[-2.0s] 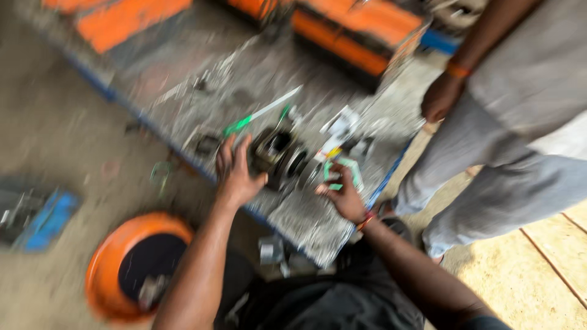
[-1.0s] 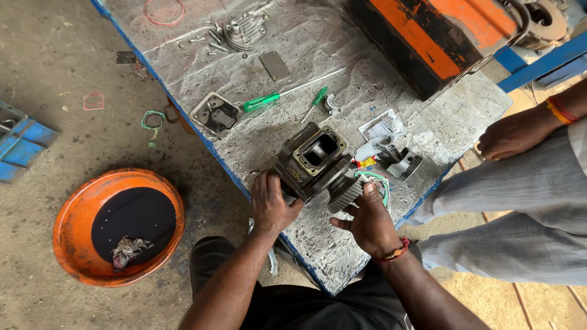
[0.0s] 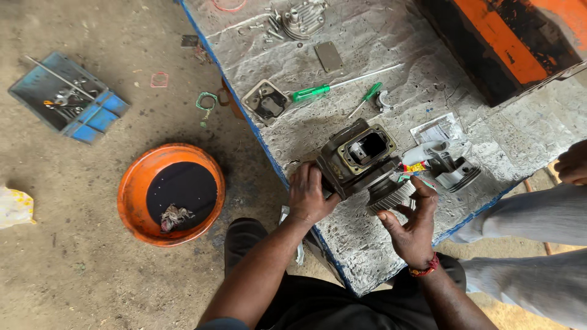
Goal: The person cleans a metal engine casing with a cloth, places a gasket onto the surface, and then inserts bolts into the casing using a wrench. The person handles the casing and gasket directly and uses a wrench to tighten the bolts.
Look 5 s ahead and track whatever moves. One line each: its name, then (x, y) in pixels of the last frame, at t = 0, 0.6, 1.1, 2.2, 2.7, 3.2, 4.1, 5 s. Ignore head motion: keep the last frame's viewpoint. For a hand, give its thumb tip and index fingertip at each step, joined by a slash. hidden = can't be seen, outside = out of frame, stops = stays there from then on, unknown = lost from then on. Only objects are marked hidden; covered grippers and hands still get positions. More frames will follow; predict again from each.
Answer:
dark metal engine casing with gear: (360, 162) (359, 167) (360, 148) stops
round silver cylinder head: (304, 18) (304, 18) (304, 18) (304, 18) (304, 18) (301, 1) (275, 173) (355, 237)
left hand: (340, 190)/(321, 168) (337, 193)/(320, 173) (320, 195)/(314, 192) (280, 134)/(275, 135) (293, 50)/(287, 51) (287, 12)/(283, 1) (222, 180)/(262, 150) (319, 218)/(356, 223)
right hand: (378, 215)/(413, 179) (392, 205)/(410, 180) (380, 242)/(375, 232) (353, 256)/(361, 254) (351, 259)/(364, 245) (354, 252)/(357, 239) (349, 243)/(362, 234) (395, 239)/(384, 235)

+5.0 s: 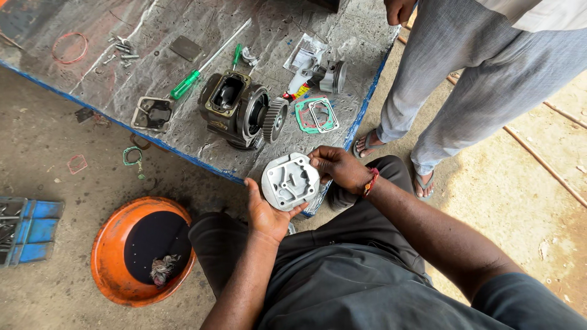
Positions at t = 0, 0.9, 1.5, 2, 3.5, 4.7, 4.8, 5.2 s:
round silver cylinder head: (290, 182) (288, 166) stops
pink-edged metal gasket: hidden hidden hidden hidden (318, 118) (383, 144) (391, 146) (400, 148)
bunch of green and silver gaskets: (316, 116) (316, 116) (309, 114) (303, 113) (306, 110) (313, 121) stops
square metal valve plate: (153, 114) (153, 114) (153, 114) (153, 114) (153, 114) (157, 110) (161, 110) (169, 116)
left hand: (245, 181)/(281, 169) (272, 177)/(267, 168) (270, 181)/(267, 176) (269, 183)/(266, 177) (310, 119)/(306, 133) (152, 111)/(145, 111) (155, 110)/(146, 109) (163, 118)/(159, 116)
right hand: (312, 162)/(307, 165) (316, 130)/(330, 99) (318, 132)/(315, 122) (302, 132)/(302, 126) (338, 96)/(328, 102) (406, 125)/(391, 131) (416, 130)/(398, 133) (429, 147)/(416, 145)

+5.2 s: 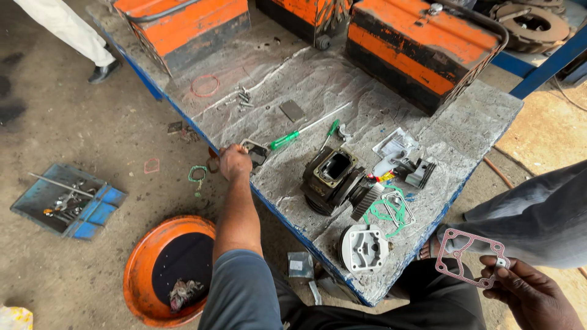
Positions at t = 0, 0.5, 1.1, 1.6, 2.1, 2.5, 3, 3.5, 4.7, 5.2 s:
pink-edged metal gasket: (470, 258) (465, 234) (435, 248) (435, 253) (468, 246) (464, 238) (453, 224) (392, 201) hidden (395, 207)
square metal valve plate: (253, 154) (249, 173) (421, 262) (404, 260) (406, 271) (400, 272) (386, 275) (345, 276) (197, 303) (219, 299)
left hand: (244, 152)/(242, 149) (234, 175)/(229, 171) (422, 269)/(426, 258) (356, 231)/(404, 226) (358, 241)/(415, 236) (359, 241)/(409, 238) (348, 246)/(395, 242) (300, 261)/(350, 238) outside/(181, 271) outside/(202, 262)
right hand: (506, 270)/(488, 262) (496, 245)/(478, 238) (436, 271)/(434, 259) (442, 267)/(436, 257) (489, 256)/(467, 246) (477, 264)/(463, 249) (450, 259)/(448, 239) (396, 223)/(400, 202) (358, 310)/(350, 307) outside

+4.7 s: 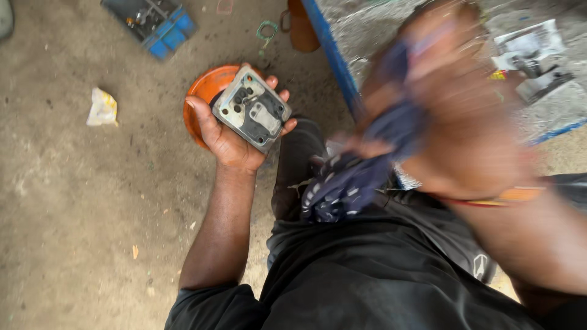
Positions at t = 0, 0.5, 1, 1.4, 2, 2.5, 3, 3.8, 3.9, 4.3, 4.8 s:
square metal valve plate: (252, 109) (275, 106) (337, 89) (316, 116) (326, 133) (333, 145) (316, 126) (344, 124) (345, 126) (353, 117) (343, 121)
navy polka-dot cloth: (362, 165) (346, 201) (324, 143) (363, 137) (350, 160) (382, 108) (338, 120) (383, 141) (387, 141) (370, 125) (363, 152)
left hand: (185, 107)/(248, 67) (208, 100)/(270, 59) (261, 128)/(329, 74) (273, 111)/(317, 55) (322, 141)/(354, 136) (301, 126)/(342, 84) (295, 119)/(320, 77) (320, 129)/(344, 70) (319, 125)/(345, 72) (341, 131)/(352, 77) (318, 113)/(349, 88)
right hand: (433, 112)/(422, 114) (365, 210)/(347, 201) (327, 182)/(318, 151) (380, 167)/(386, 148) (364, 148)/(346, 136) (381, 120)/(386, 83) (370, 184)/(351, 164) (365, 142)/(377, 117) (371, 138)/(380, 119) (371, 126)/(378, 108) (360, 182)/(346, 156)

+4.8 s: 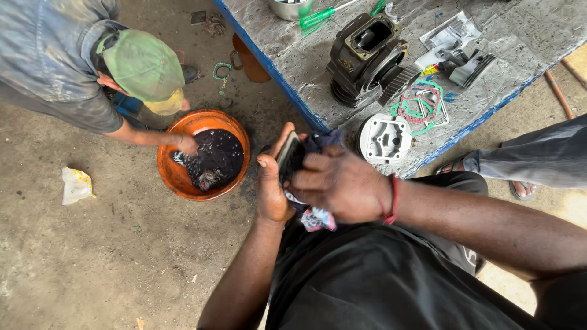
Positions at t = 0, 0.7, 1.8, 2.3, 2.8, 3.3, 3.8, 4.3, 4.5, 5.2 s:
square metal valve plate: (289, 158) (288, 146) (282, 146) (297, 139) (298, 183) (287, 187) (277, 191) (264, 186) (267, 184) (221, 163)
navy polka-dot cloth: (314, 183) (317, 163) (319, 197) (304, 193) (282, 145) (294, 177) (319, 130) (329, 168) (308, 174) (296, 257)
left hand: (258, 160)/(290, 123) (252, 145)/(271, 103) (256, 150)/(291, 112) (275, 141)/(301, 112) (269, 143)/(296, 121) (268, 147)/(296, 123) (264, 162)/(289, 146) (245, 164)/(269, 143) (256, 153)/(274, 136) (200, 142)/(222, 120)
right hand: (319, 212)/(298, 191) (312, 175)/(313, 139) (297, 225)/(282, 183) (254, 144)/(271, 79) (270, 152)/(257, 94) (273, 189)/(249, 141) (313, 96)/(303, 104) (327, 153)/(323, 140) (303, 152)/(296, 139) (316, 326)/(313, 319)

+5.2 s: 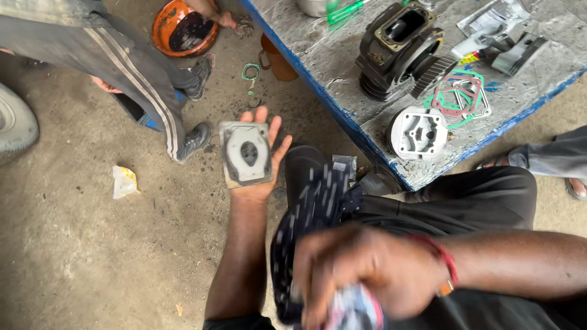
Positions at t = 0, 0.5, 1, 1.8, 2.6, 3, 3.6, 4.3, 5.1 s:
pink-edged metal gasket: (457, 94) (457, 94) (457, 94) (450, 100) (384, 152) (379, 156) (374, 156) stops
square metal valve plate: (246, 154) (316, 152) (362, 155) (354, 152) (368, 154) (370, 156) (373, 158) stops
navy polka-dot cloth: (316, 238) (298, 195) stops
left hand: (227, 134)/(247, 113) (303, 137)/(301, 115) (333, 149)/(362, 125) (310, 151)/(352, 120) (323, 148)/(371, 123) (326, 149)/(373, 124) (327, 150)/(378, 128) (353, 159)/(377, 129) (364, 171)/(380, 131)
right hand: (336, 305)/(332, 299) (345, 195)/(336, 160) (392, 184)/(377, 172) (464, 105)/(490, 92) (420, 151)/(414, 149) (406, 157)/(400, 155) (397, 161)/(403, 154) (374, 198)/(371, 184) (380, 190)/(385, 150)

